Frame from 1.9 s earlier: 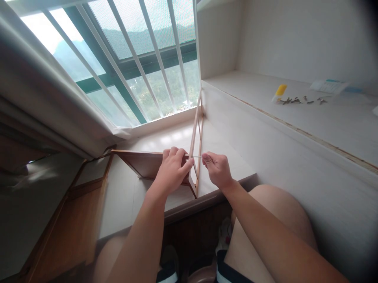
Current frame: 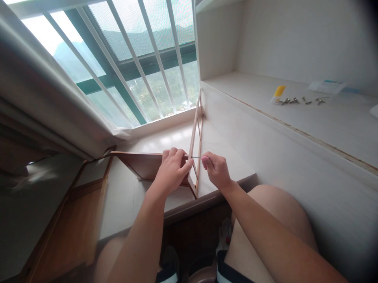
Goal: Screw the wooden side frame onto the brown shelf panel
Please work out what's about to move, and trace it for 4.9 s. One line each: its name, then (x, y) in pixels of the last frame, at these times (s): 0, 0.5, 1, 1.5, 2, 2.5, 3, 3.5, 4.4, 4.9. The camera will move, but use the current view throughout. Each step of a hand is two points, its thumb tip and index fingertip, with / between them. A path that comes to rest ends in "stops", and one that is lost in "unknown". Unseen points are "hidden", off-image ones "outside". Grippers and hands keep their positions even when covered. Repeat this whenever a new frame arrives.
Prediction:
right hand: (204, 157)/(205, 168) (203, 159)/(204, 167) (206, 157)/(207, 166) (206, 154)/(210, 167) (205, 151)/(210, 166) (205, 153)/(209, 166) (205, 154)/(209, 165) (206, 152)/(211, 166) (206, 157)/(210, 166) (210, 155)/(213, 165)

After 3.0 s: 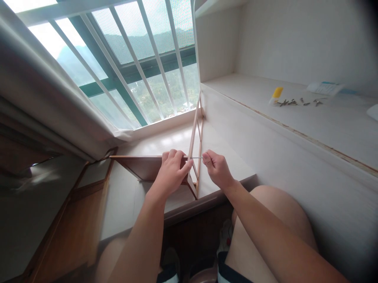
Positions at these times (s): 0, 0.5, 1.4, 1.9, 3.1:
brown wooden shelf panel: (149, 168) (149, 168) (150, 166) (150, 167) (159, 169)
wooden side frame: (196, 144) (197, 144) (197, 144) (198, 144) (193, 159)
left hand: (192, 161)/(187, 164) (192, 161)/(187, 164) (192, 161)/(187, 163) (192, 162)/(187, 164) (163, 164)/(167, 156)

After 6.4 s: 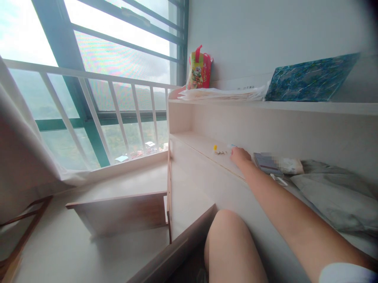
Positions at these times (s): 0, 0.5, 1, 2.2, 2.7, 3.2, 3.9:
brown wooden shelf panel: (124, 213) (124, 213) (124, 213) (124, 213) (132, 211) (138, 209) (135, 209)
metal hex key: hidden hidden (184, 267) (175, 261) hidden hidden hidden
small metal screw: hidden (228, 146) (170, 278) (170, 266) (173, 240) (175, 224) (175, 222)
right hand: (235, 156)/(233, 155) (232, 149)/(230, 146) (183, 274)/(179, 274) (179, 259)/(179, 261) (178, 222)/(179, 224) stops

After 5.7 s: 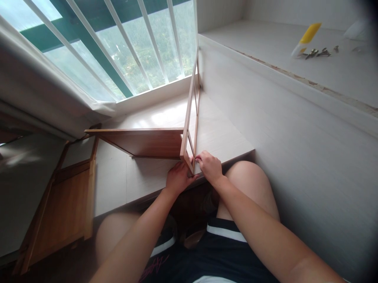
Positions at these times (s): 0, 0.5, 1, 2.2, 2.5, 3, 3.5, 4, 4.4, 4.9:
metal hex key: hidden hidden (210, 153) (201, 159) stops
right hand: (197, 159)/(197, 160) (199, 159)/(198, 156) (208, 153)/(206, 150) (205, 158)/(205, 159) stops

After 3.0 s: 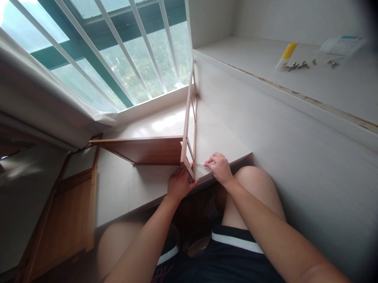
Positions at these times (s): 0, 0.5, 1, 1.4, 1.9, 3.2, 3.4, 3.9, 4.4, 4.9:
metal hex key: (202, 165) (201, 165) (201, 163) (201, 164) (201, 166) (210, 154) (198, 164) stops
right hand: (205, 163)/(206, 165) (204, 164)/(204, 164) (206, 164)/(205, 165) (205, 164)/(205, 165) (204, 165)/(204, 166) (208, 155)/(205, 152) (200, 166)/(200, 164) (197, 164)/(198, 164) stops

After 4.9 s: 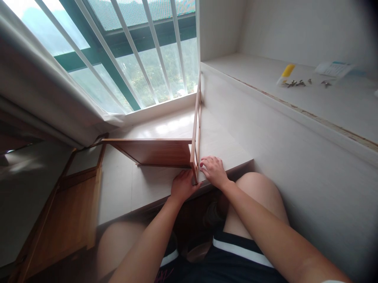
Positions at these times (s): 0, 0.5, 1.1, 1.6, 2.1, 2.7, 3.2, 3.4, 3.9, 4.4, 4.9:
brown wooden shelf panel: (156, 153) (155, 153) (155, 153) (155, 153) (155, 153) (154, 152) (151, 152) (151, 153) (147, 161) (144, 168) (146, 169)
wooden side frame: (197, 132) (197, 132) (197, 132) (197, 132) (196, 132) (196, 131) (195, 132) (194, 133) (194, 138) (194, 144) (194, 147)
metal hex key: (200, 166) (199, 166) (199, 166) (199, 166) (200, 165) (202, 163) (209, 160) (211, 159) (211, 161) (212, 161) (207, 196)
left hand: (201, 184)/(196, 169) (200, 184)/(196, 168) (200, 184)/(196, 168) (200, 184)/(196, 167) (200, 184)/(196, 167) (200, 177)/(196, 165) (197, 175)/(194, 164) (196, 176)/(194, 166) (192, 188)/(190, 176) (190, 201)/(189, 187) (178, 214)/(180, 203)
right hand: (201, 169)/(201, 167) (200, 168)/(200, 166) (200, 168)/(200, 166) (201, 167)/(200, 166) (201, 167)/(200, 167) (205, 165)/(202, 164) (210, 163)/(208, 160) (211, 162)/(210, 163) (212, 162)/(209, 163) (212, 162)/(211, 164) (212, 192)/(211, 188)

